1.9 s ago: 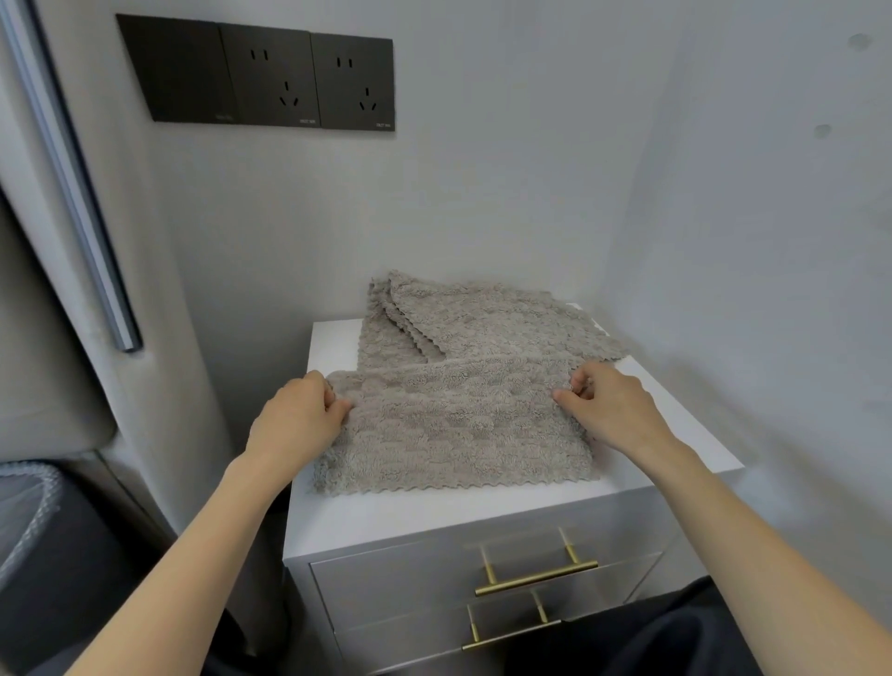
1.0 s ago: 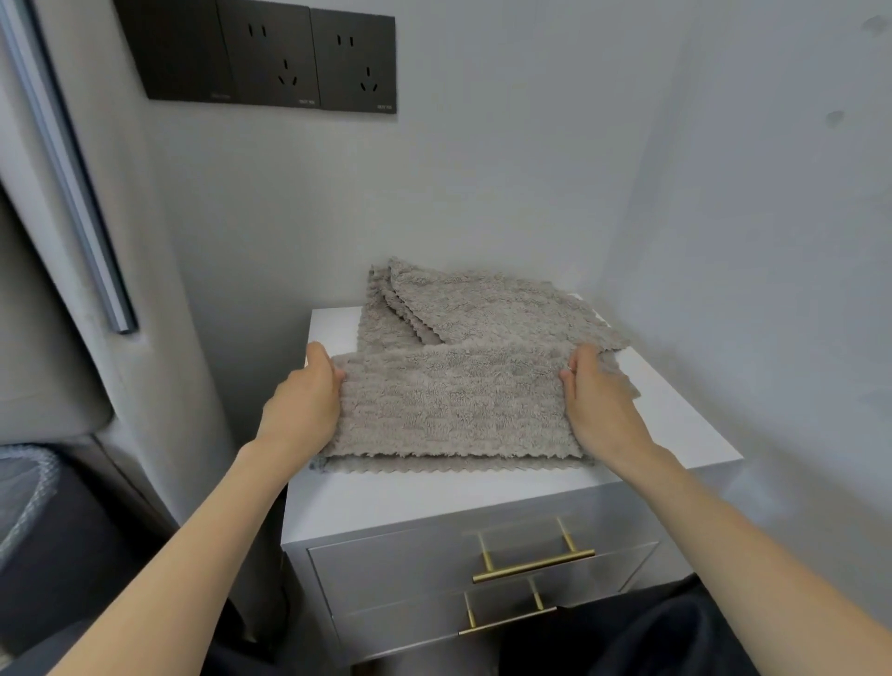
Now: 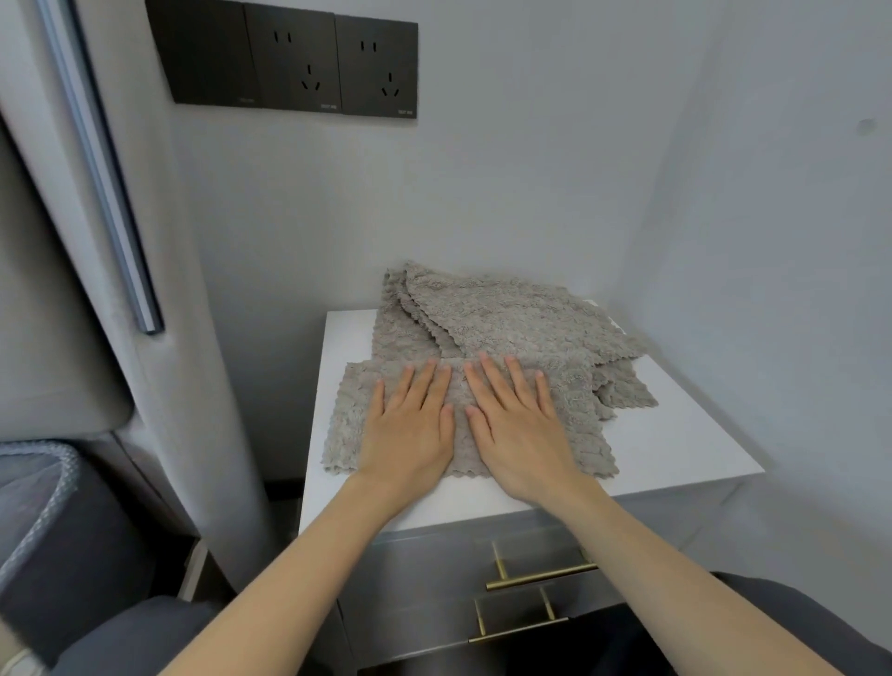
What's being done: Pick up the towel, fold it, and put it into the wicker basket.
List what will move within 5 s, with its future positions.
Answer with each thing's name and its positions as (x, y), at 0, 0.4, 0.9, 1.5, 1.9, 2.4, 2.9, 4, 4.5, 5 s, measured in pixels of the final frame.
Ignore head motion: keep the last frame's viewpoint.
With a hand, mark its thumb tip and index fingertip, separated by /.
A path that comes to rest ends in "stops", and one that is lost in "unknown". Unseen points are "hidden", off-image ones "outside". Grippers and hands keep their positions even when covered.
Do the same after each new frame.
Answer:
gray textured towel: (464, 415) (464, 415) (481, 414) (481, 389) (436, 376) (387, 385) (390, 390) (385, 379) stops
left hand: (446, 398)/(443, 355) (401, 390)/(386, 356) (418, 364)/(410, 345) (406, 350)/(368, 366) (404, 381)/(405, 404) (381, 415)/(385, 427) (370, 426)/(334, 389) (360, 435)/(355, 434) (349, 431)/(329, 441) (346, 453)/(376, 438)
right hand: (470, 404)/(471, 356) (531, 402)/(546, 358) (561, 392)/(593, 411) (583, 338)/(584, 328) (507, 272)/(501, 260) (398, 315)/(374, 275) (415, 441)/(415, 433) (434, 422)/(433, 432) (437, 417)/(454, 408) (437, 456)/(408, 436)

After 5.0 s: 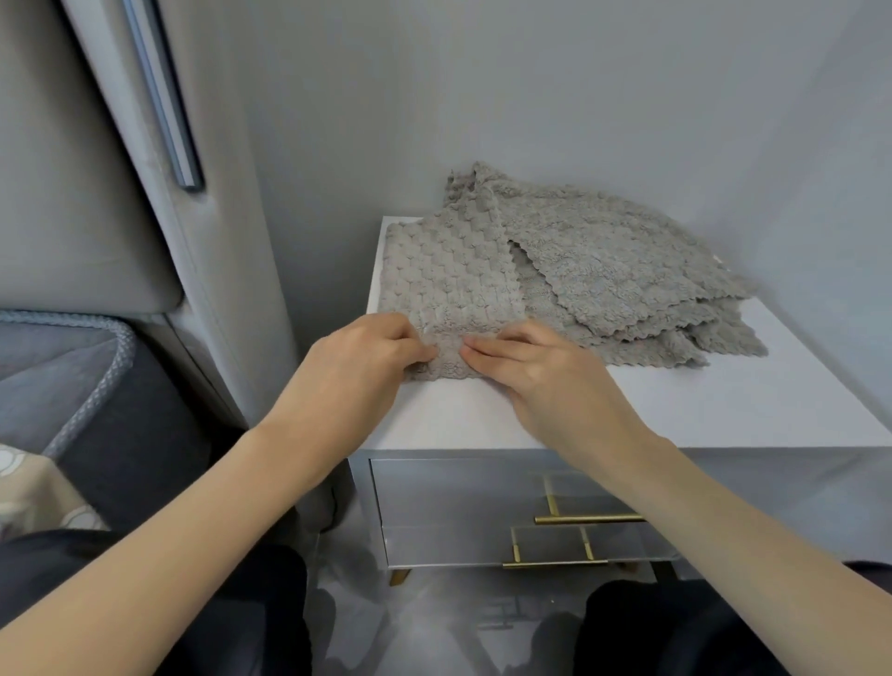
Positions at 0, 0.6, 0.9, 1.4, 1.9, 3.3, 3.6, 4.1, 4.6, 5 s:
gray textured towel: (449, 290) (452, 287) (451, 303) (450, 321) (448, 320) (443, 331) (444, 334) (453, 340) (443, 365) (440, 367)
left hand: (397, 362)/(430, 350) (390, 346)/(411, 328) (400, 342)/(401, 356) (403, 348)/(414, 332) (411, 370)/(433, 364) (397, 370)/(421, 362) (418, 383)/(418, 360) (395, 356)/(420, 325) (390, 339)/(376, 347) (386, 360)/(420, 356)
right hand: (495, 378)/(466, 352) (530, 356)/(503, 333) (528, 343)/(512, 339) (520, 336)/(511, 321) (511, 394)/(477, 356) (479, 378)/(455, 354) (484, 393)/(476, 352) (514, 347)/(489, 322) (491, 338)/(508, 330) (478, 353)/(446, 353)

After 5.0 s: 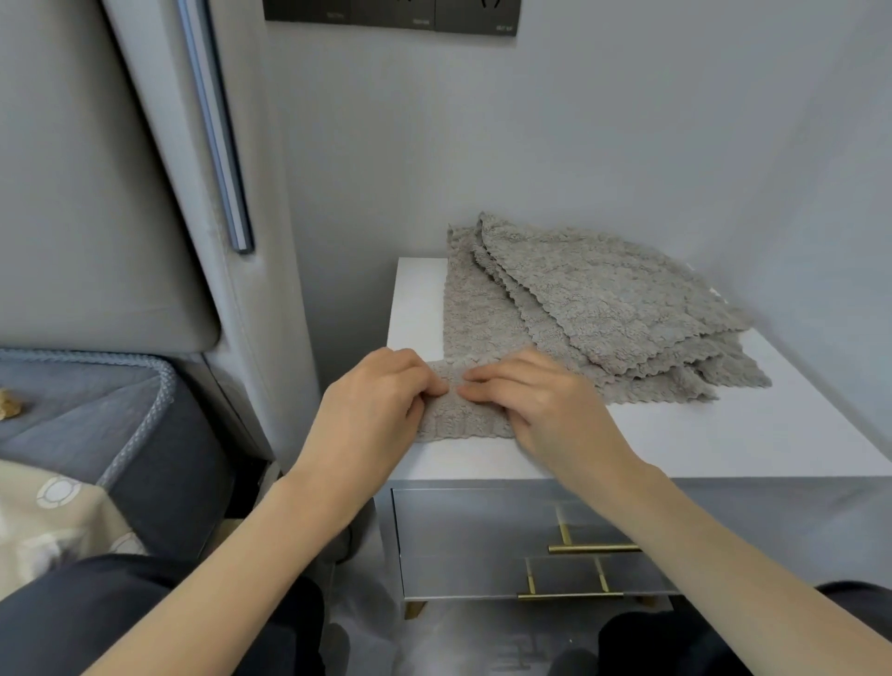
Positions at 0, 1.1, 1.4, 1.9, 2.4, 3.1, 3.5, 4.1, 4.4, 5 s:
gray textured towel: (457, 401) (463, 404) (461, 410) (461, 412) (601, 337) outside outside outside outside outside
left hand: (407, 396)/(439, 392) (415, 380)/(410, 406) (437, 417)/(420, 415) (427, 439)/(423, 427) (545, 328)/(493, 272) outside outside outside outside outside
right hand: (491, 389)/(463, 389) (507, 381)/(539, 407) (504, 399)/(540, 410) (497, 418)/(518, 429) (654, 354)/(641, 295) outside outside outside outside outside

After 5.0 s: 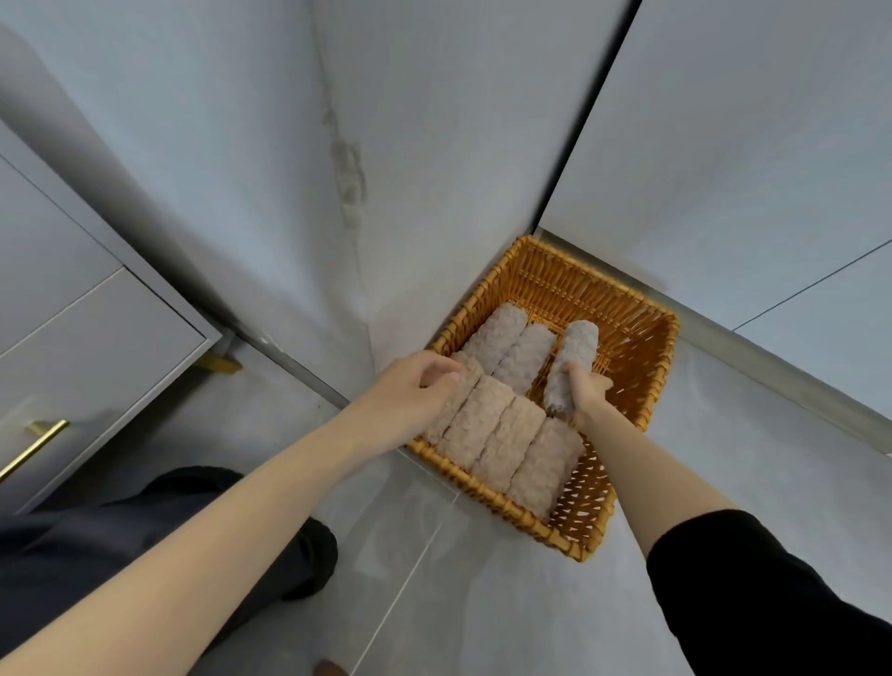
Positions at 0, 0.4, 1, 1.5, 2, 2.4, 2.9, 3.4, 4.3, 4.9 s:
gray textured towel: (571, 365) (557, 371) (553, 366) (556, 362) (556, 362) hidden hidden hidden hidden hidden
left hand: (457, 368)/(469, 364) (457, 364)/(467, 363) (450, 365)/(463, 364) (443, 366)/(461, 362) (290, 390)/(324, 369) outside unknown
right hand: (562, 367)/(590, 382) (548, 378)/(552, 386) (552, 380)/(559, 354) (538, 357)/(531, 346) (399, 414)/(370, 409) outside unknown

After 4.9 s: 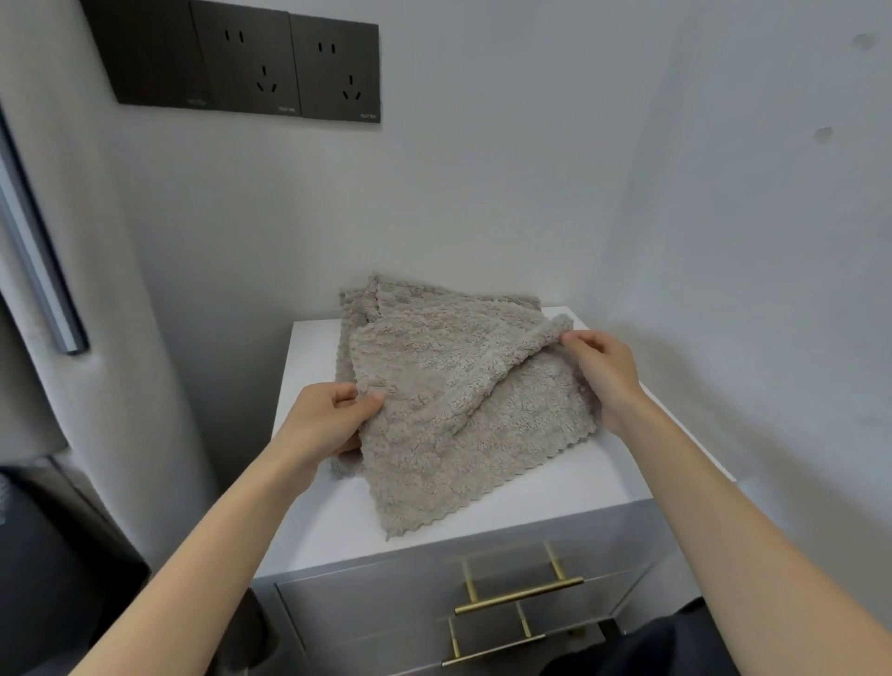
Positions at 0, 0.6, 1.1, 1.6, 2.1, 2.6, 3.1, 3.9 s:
gray textured towel: (460, 404) (445, 393) (432, 382) (436, 436) (438, 404) (441, 416) (447, 421) (434, 422)
left hand: (385, 392)/(378, 414) (317, 337)/(319, 351) (269, 296)/(283, 318) (317, 400)/(308, 424) (306, 371)/(302, 393) (323, 404)/(307, 422) (339, 399)/(308, 380) (308, 346)/(303, 373)
right hand: (559, 335)/(558, 337) (559, 315)/(565, 318) (577, 303)/(571, 304) (524, 396)/(567, 414) (549, 338)/(557, 348) (542, 347)/(549, 360) (543, 347)/(550, 372) (563, 350)/(569, 368)

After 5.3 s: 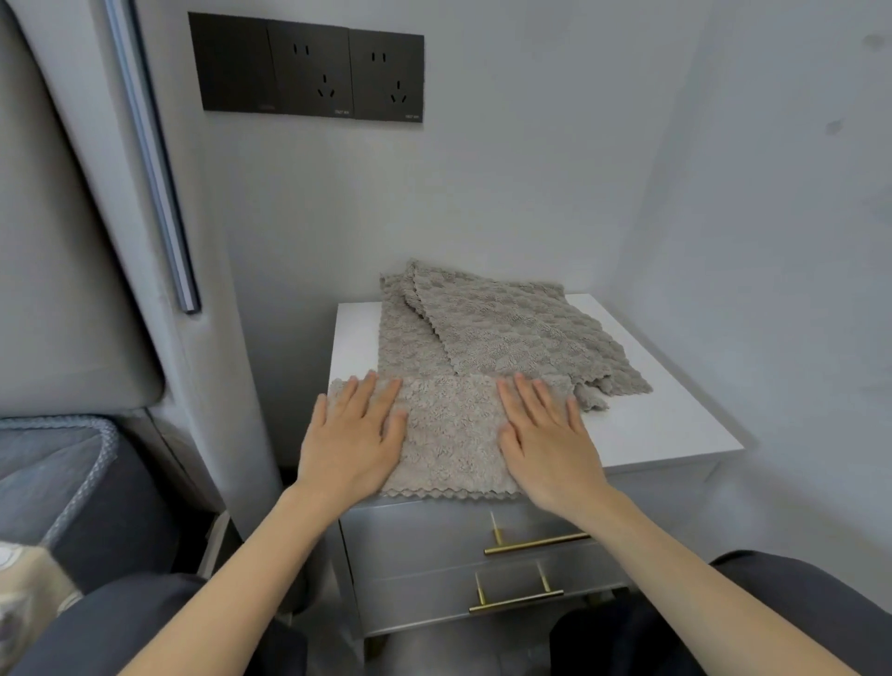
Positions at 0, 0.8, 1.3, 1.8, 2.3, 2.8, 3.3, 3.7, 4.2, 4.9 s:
gray textured towel: (453, 435) (465, 435) (463, 394) (437, 376) (427, 383) (429, 385) (423, 379) stops
left hand: (398, 407)/(394, 369) (413, 384)/(397, 362) (409, 379)/(364, 399) (425, 416)/(420, 412) (422, 439)/(419, 414) (421, 487)/(427, 451) (388, 434)/(383, 451) (379, 428)/(352, 461) (368, 482)/(406, 464) (368, 451)/(376, 444)
right hand: (504, 416)/(504, 371) (531, 417)/(558, 425) (561, 322)/(546, 311) (431, 263)/(417, 251) (450, 402)/(446, 397) (471, 489)/(464, 448) (471, 446)/(472, 440) (460, 423)/(479, 425) (449, 442)/(431, 440) (488, 450)/(473, 430)

